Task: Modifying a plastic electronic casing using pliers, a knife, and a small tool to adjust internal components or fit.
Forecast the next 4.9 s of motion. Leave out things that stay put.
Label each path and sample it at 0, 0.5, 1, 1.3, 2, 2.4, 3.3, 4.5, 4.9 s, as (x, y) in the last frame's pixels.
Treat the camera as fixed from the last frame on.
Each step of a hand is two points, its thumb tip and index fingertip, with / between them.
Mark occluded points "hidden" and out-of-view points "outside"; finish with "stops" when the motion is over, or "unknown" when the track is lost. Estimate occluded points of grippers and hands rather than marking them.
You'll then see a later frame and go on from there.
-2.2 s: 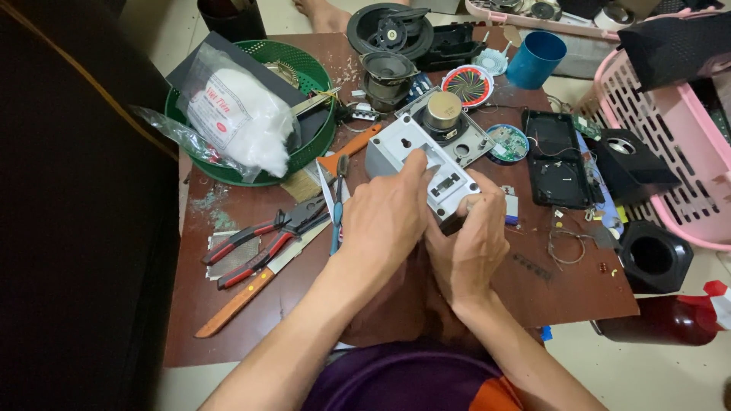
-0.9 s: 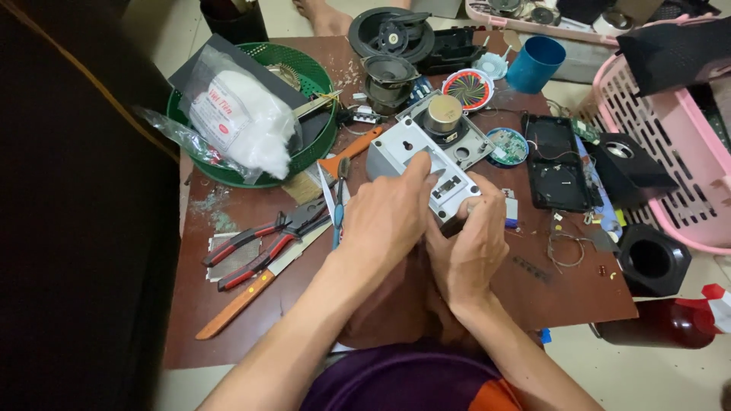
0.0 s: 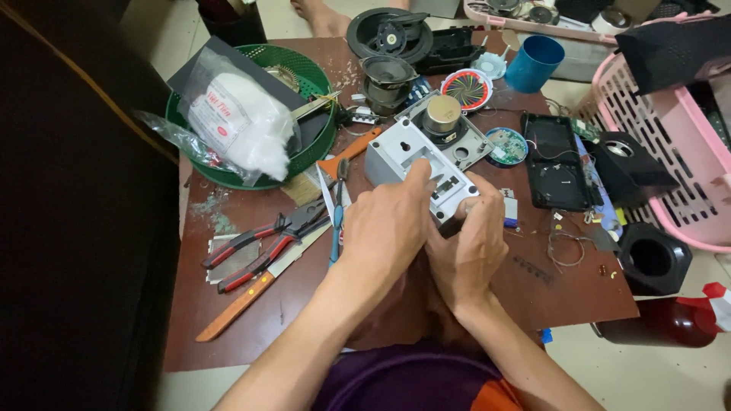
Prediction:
gray plastic speaker casing: (420, 172) (421, 168) (395, 176) (396, 169) (396, 167) (397, 165) stops
wide metal tweezers: (434, 182) (374, 192) (315, 202) (351, 200) (368, 199) (371, 201) (387, 204) (386, 204) (381, 200)
left hand: (427, 190)/(417, 194) (365, 195)/(371, 165) (348, 167)/(360, 189) (388, 182)/(393, 173) (395, 176)/(391, 176) (397, 177)/(394, 181) (409, 176)/(405, 178) (404, 173)/(400, 175) (405, 169)/(398, 175)
right hand: (423, 203)/(458, 206) (406, 194)/(465, 202) (383, 216)/(434, 215) (376, 208)/(431, 199) (385, 206)/(431, 198) (389, 205)/(433, 199) (396, 206)/(435, 203) (397, 205)/(435, 203) (395, 196)/(438, 197)

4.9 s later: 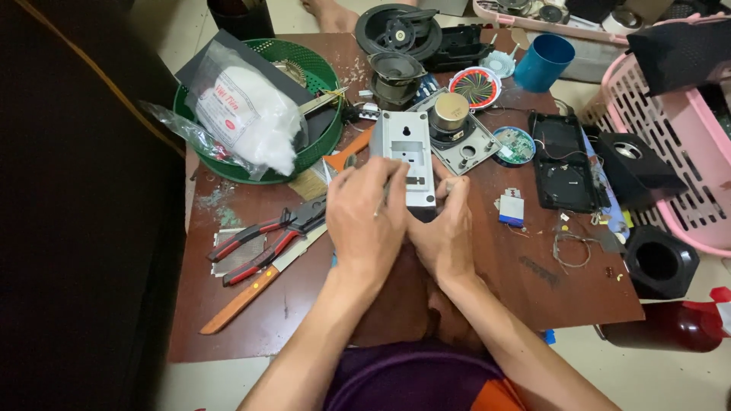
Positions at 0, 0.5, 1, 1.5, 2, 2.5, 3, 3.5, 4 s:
gray plastic speaker casing: (404, 162) (402, 160) (402, 164) (388, 174) (384, 166) (401, 179) (435, 178) stops
wide metal tweezers: (384, 199) (402, 205) (336, 201) (313, 196) (308, 192) (305, 191) (323, 187) stops
blue-handled toothbrush: (335, 256) (335, 256) (335, 256) (335, 256) (335, 256) (335, 256) (335, 256) (335, 256) (339, 203)
left hand: (407, 167)/(401, 173) (422, 178)/(417, 184) (358, 161)/(353, 168) (321, 180)/(327, 186) (334, 188)/(316, 190) (332, 209)/(334, 207) (365, 248)/(369, 230) (362, 242)/(362, 231) (353, 231)/(352, 236)
right hand: (397, 195)/(440, 195) (402, 199)/(439, 195) (383, 201)/(436, 193) (440, 197)/(425, 203) (351, 207)/(353, 210) (423, 197)/(415, 181) (432, 218)/(427, 199) (409, 236)/(407, 222) (422, 232)/(417, 247)

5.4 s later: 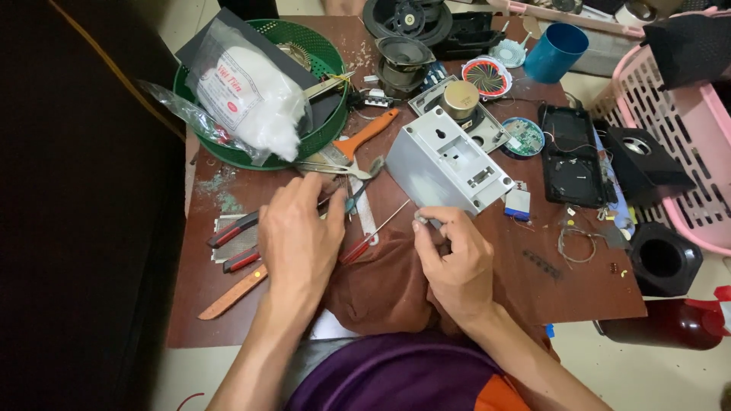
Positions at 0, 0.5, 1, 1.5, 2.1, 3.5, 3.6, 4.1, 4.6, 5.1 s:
gray plastic speaker casing: (448, 167) (448, 167) (448, 167) (448, 167) (448, 167) (457, 178) (455, 176) (452, 177) (439, 180) (439, 178)
slim pointed metal tweezers: hidden (366, 205) (367, 206) (364, 208) (364, 209) (396, 169) (402, 171) (433, 184) (417, 205) (391, 186)
blue-handled toothbrush: (348, 202) (340, 222) stops
left hand: (343, 198)/(332, 194) (343, 183)/(355, 206) (358, 189)/(356, 201) (377, 203)/(380, 204) (377, 205)/(382, 205) (411, 157)/(412, 162) (428, 179)/(426, 182) (435, 198)/(437, 198) (427, 184)/(428, 189) (397, 172)/(404, 177)
right hand: (419, 222)/(422, 213) (420, 218)/(421, 204) (422, 221)/(420, 210) (415, 223)/(420, 217) (416, 223)/(422, 218) (441, 208)/(515, 169) (442, 207)/(515, 168) (435, 210)/(507, 178) (424, 219)/(477, 183) (412, 222)/(477, 184)

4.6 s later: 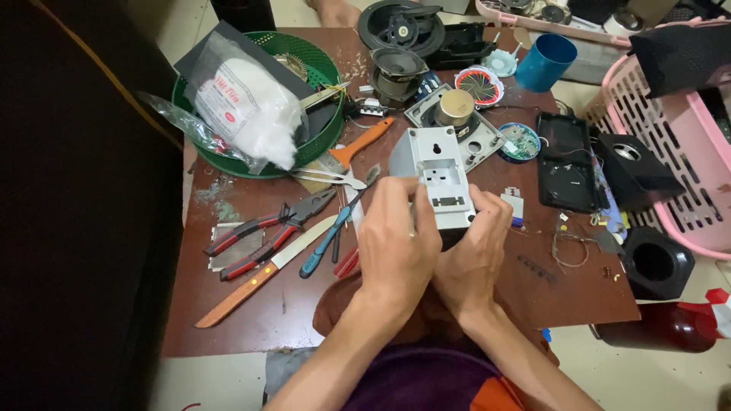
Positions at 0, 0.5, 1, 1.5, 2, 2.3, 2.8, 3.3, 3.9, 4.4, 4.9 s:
gray plastic speaker casing: (434, 183) (434, 181) (436, 180) (438, 182) (436, 179) (436, 180) (431, 176) (402, 172) (398, 178) (418, 167) (421, 164)
slim pointed metal tweezers: (413, 208) (388, 189) (406, 197) (412, 195) (419, 203) (414, 215) (418, 177) (393, 207) (338, 193) (382, 209) (402, 199)
left hand: (422, 187)/(424, 192) (394, 175)/(400, 180) (417, 173)/(415, 178) (417, 171)/(419, 176) (427, 177)/(422, 179) (428, 196)/(425, 196) (432, 173)/(429, 173) (407, 187)/(398, 193) (368, 192)/(369, 194) (404, 205)/(406, 207) (425, 202)/(425, 203)
right hand: (420, 222)/(471, 186) (408, 224)/(472, 186) (414, 225)/(473, 185) (409, 227)/(472, 188) (413, 224)/(473, 183) (414, 219)/(472, 182) (403, 224)/(468, 180) (380, 218)/(429, 178) (379, 224)/(423, 173) (392, 208)/(451, 170) (408, 205)/(455, 174)

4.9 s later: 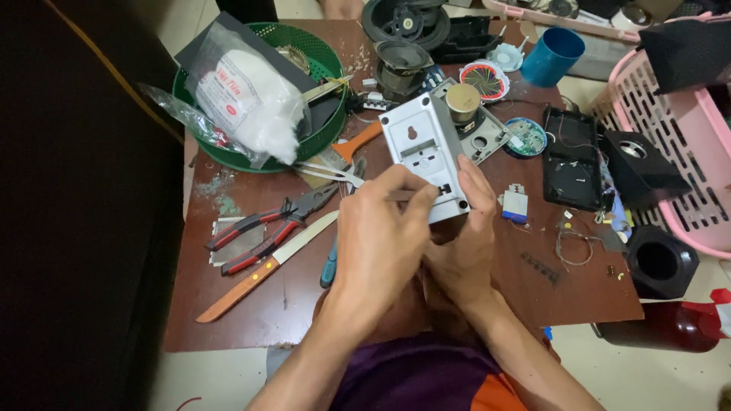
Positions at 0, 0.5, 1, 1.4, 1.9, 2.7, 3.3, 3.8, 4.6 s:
slim pointed metal tweezers: (405, 195) (425, 218) (422, 208) (380, 190) (414, 233) (403, 214) (419, 217) (417, 203) (424, 205)
left hand: (430, 199)/(429, 199) (426, 209)/(427, 212) (426, 203)/(425, 207) (391, 186)/(394, 193) (424, 219)/(422, 224) (415, 212)/(410, 208) (434, 217)/(431, 202) (424, 201)/(415, 203) (416, 205)/(422, 206)
right hand: (412, 202)/(459, 171) (405, 207)/(450, 178) (404, 206)/(456, 175) (398, 218)/(469, 176) (414, 217)/(465, 183) (410, 214)/(463, 179) (422, 212)/(475, 174) (411, 214)/(466, 181) (413, 202)/(467, 175)

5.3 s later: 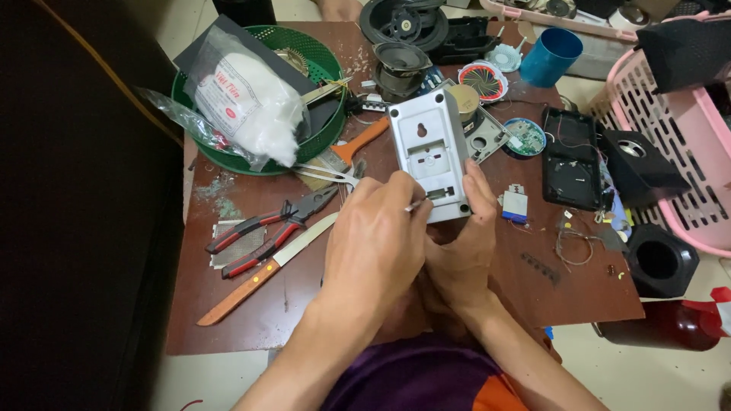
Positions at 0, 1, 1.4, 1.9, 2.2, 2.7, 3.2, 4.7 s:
slim pointed metal tweezers: (418, 203) (425, 199) (415, 210) (400, 211) (397, 202) (411, 217) (422, 208) (409, 187)
left hand: (426, 207)/(414, 201) (423, 200)/(419, 197) (427, 203)/(423, 199) (423, 203)/(420, 193) (424, 208)/(413, 199) (437, 211)/(417, 180) (428, 211)/(429, 195) (423, 197)/(429, 183)

